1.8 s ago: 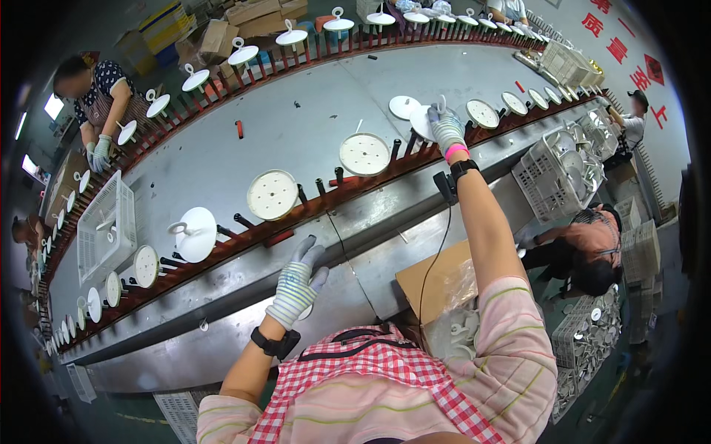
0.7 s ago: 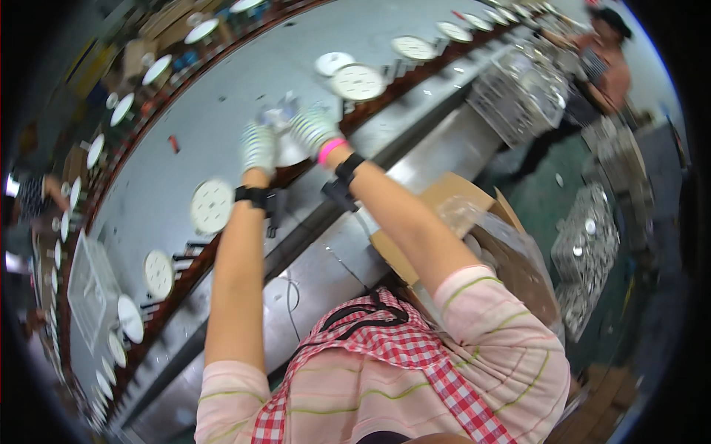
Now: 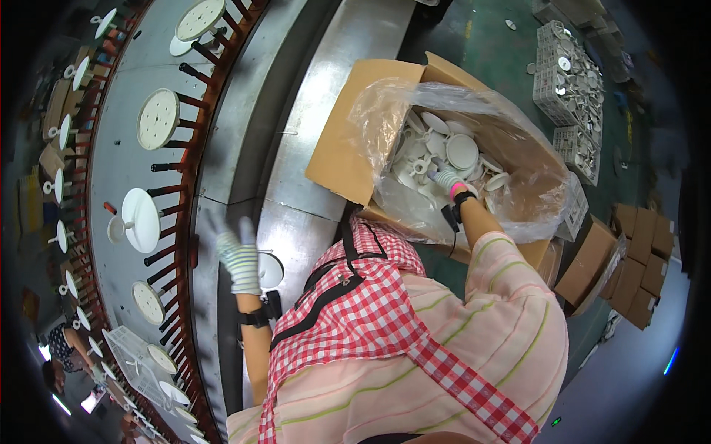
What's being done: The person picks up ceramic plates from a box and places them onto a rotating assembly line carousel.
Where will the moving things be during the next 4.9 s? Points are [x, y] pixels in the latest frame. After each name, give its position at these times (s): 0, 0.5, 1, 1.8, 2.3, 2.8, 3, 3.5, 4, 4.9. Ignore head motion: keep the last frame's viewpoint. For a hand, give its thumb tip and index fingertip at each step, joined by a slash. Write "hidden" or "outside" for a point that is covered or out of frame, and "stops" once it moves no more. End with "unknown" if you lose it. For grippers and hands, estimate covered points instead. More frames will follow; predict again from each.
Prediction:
white plate with ring handle: hidden [433, 137] outside [184, 118] [144, 180] [133, 231] [139, 231] [176, 391] stops
white plate with ring handle: hidden hidden hidden hidden hidden hidden hidden [333, 203] [230, 70] [205, 112]
left hand: [243, 217]/[219, 203] [264, 244]/[254, 234] [281, 225]/[270, 216] [189, 67]/[192, 73] [152, 147]/[149, 151] [125, 238]/[117, 238] [174, 243]/[148, 248] [319, 202]/[302, 174] [260, 202]/[256, 173] [192, 83]/[187, 90]
right hand: [427, 167]/[431, 161] [445, 139]/[446, 136] outside [200, 61]/[198, 58] [158, 138]/[164, 122] [402, 159]/[406, 160] [414, 158]/[418, 159] [372, 168]/[365, 161] [241, 51]/[236, 33] [191, 95]/[187, 91]

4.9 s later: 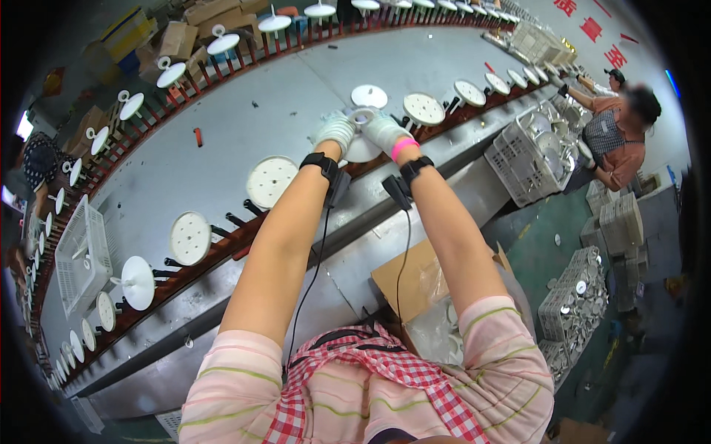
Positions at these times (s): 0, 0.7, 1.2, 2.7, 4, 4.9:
white plate with ring handle: [362, 142] [319, 137] [254, 151] [90, 382] stops
white plate with ring handle: hidden hidden hidden [413, 119] [311, 151] [175, 176]
left hand: [359, 113]/[344, 113] [247, 117]/[242, 107] [208, 164]/[181, 148] [368, 225]/[357, 202] [247, 139]/[241, 143] [148, 184]/[134, 181]
right hand: [354, 119]/[350, 114] [438, 237]/[420, 242] [400, 293]/[398, 291] [403, 102]/[410, 91] [309, 169]/[311, 170] [404, 304]/[413, 299]

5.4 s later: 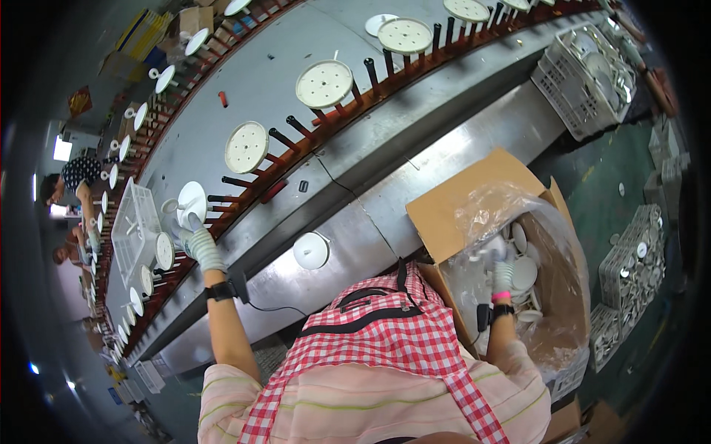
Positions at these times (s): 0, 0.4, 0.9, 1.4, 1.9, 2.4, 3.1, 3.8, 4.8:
white plate with ring handle: [191, 206] [161, 280] stops
white plate with ring handle: hidden [451, 105] [364, 76] [325, 117] [262, 127] [203, 158] [147, 302] stops
white plate with ring handle: hidden hidden hidden hidden hidden hidden [508, 244] [336, 97] [268, 162]
left hand: [192, 208]/[178, 211] [327, 145]/[314, 122] [353, 82]/[345, 74] [310, 75]/[308, 88] [228, 127]/[233, 126] [186, 154]/[186, 154] [263, 208]/[238, 188] [331, 121]/[327, 106] [284, 122]/[281, 107]
right hand: [497, 248]/[500, 246] [490, 104]/[486, 88] [402, 42]/[406, 43] [331, 78]/[346, 76] [488, 171]/[471, 190] [453, 260]/[457, 257] [527, 248]/[528, 228] [370, 65]/[378, 48] [285, 113]/[294, 102]

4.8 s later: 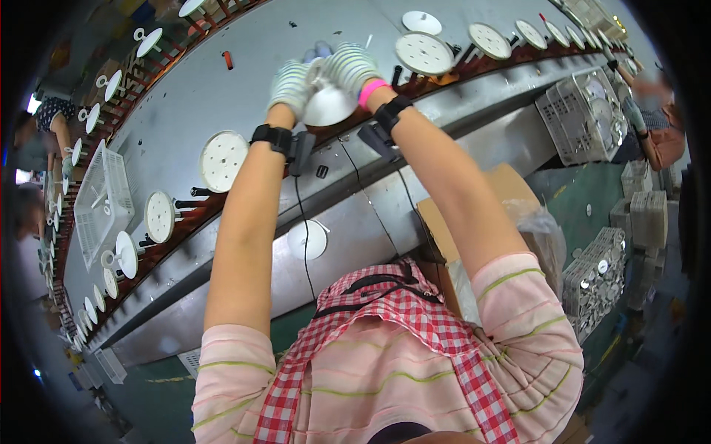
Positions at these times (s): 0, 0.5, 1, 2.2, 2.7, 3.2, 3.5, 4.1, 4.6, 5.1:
white plate with ring handle: [328, 103] [212, 110] [205, 124] [168, 233] stops
white plate with ring handle: hidden hidden hidden [437, 52] [392, 79] [289, 67] [250, 78] [214, 128] [170, 237] [170, 237]
white plate with ring handle: hidden hidden hidden hidden hidden hidden hidden hidden [502, 169] [452, 53]
left hand: [317, 76]/[315, 61] [183, 112]/[181, 99] [162, 134]/[159, 140] [340, 93]/[335, 73] [367, 53]/[346, 52] [244, 70]/[243, 61] [211, 73]/[209, 64] [185, 135]/[172, 134] [466, 167]/[456, 134] [420, 107]/[405, 89]
right hand: [320, 68]/[328, 60] [477, 228]/[466, 238] [431, 243]/[432, 241] [426, 32]/[418, 21] [376, 43]/[384, 51] [467, 190]/[449, 185] [477, 225]/[473, 222] [480, 232]/[481, 229] [493, 168]/[484, 151] [452, 44]/[456, 35]

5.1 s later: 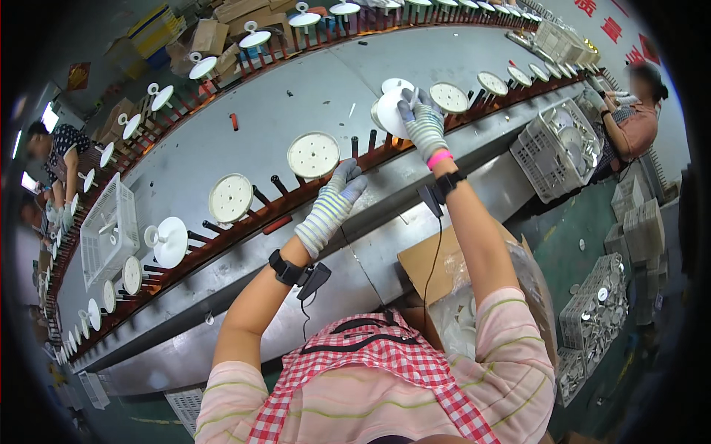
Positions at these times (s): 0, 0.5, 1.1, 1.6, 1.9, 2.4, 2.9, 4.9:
white plate with ring handle: [398, 113] [306, 143] [271, 145] [207, 181] [227, 185] [106, 309] stops
white plate with ring handle: hidden hidden hidden hidden hidden [422, 237] [417, 107] [218, 211]
left hand: [362, 173]/[353, 157] [327, 105]/[320, 112] [244, 128]/[243, 120] [188, 174]/[183, 164] [203, 201]/[218, 214] [414, 235]/[413, 215] [381, 164]/[379, 158] [316, 259]/[310, 239]
right hand: [399, 104]/[406, 94] [333, 132]/[343, 115] [325, 227]/[321, 206] [451, 283]/[455, 276] [477, 284]/[482, 274] [443, 241]/[443, 220] [417, 99]/[424, 91] [481, 294]/[482, 280]

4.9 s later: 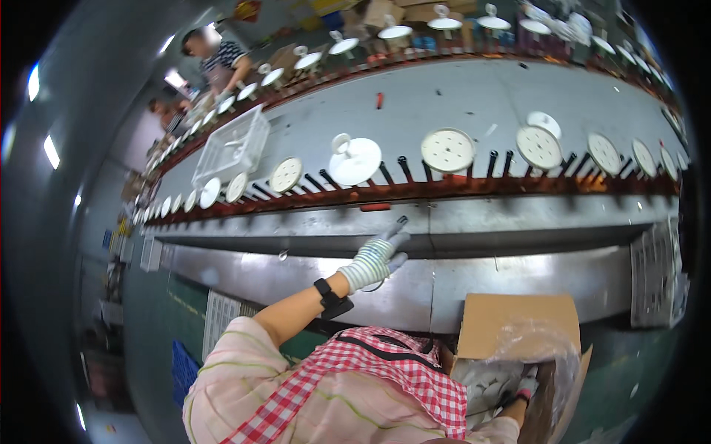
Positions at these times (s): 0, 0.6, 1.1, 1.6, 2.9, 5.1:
white plate with ring handle: hidden [476, 315] [457, 227] [517, 139] [416, 187] [215, 131]
left hand: [404, 253]/[408, 233] [503, 307]/[518, 281] [483, 255]/[495, 235] [463, 219]/[470, 217] [422, 153]/[417, 158] [321, 233]/[331, 229]
right hand: [526, 378]/[537, 366] [538, 330]/[543, 321] [522, 243]/[526, 222] [536, 136]/[541, 136] [442, 154]/[442, 152] [515, 320]/[540, 291]

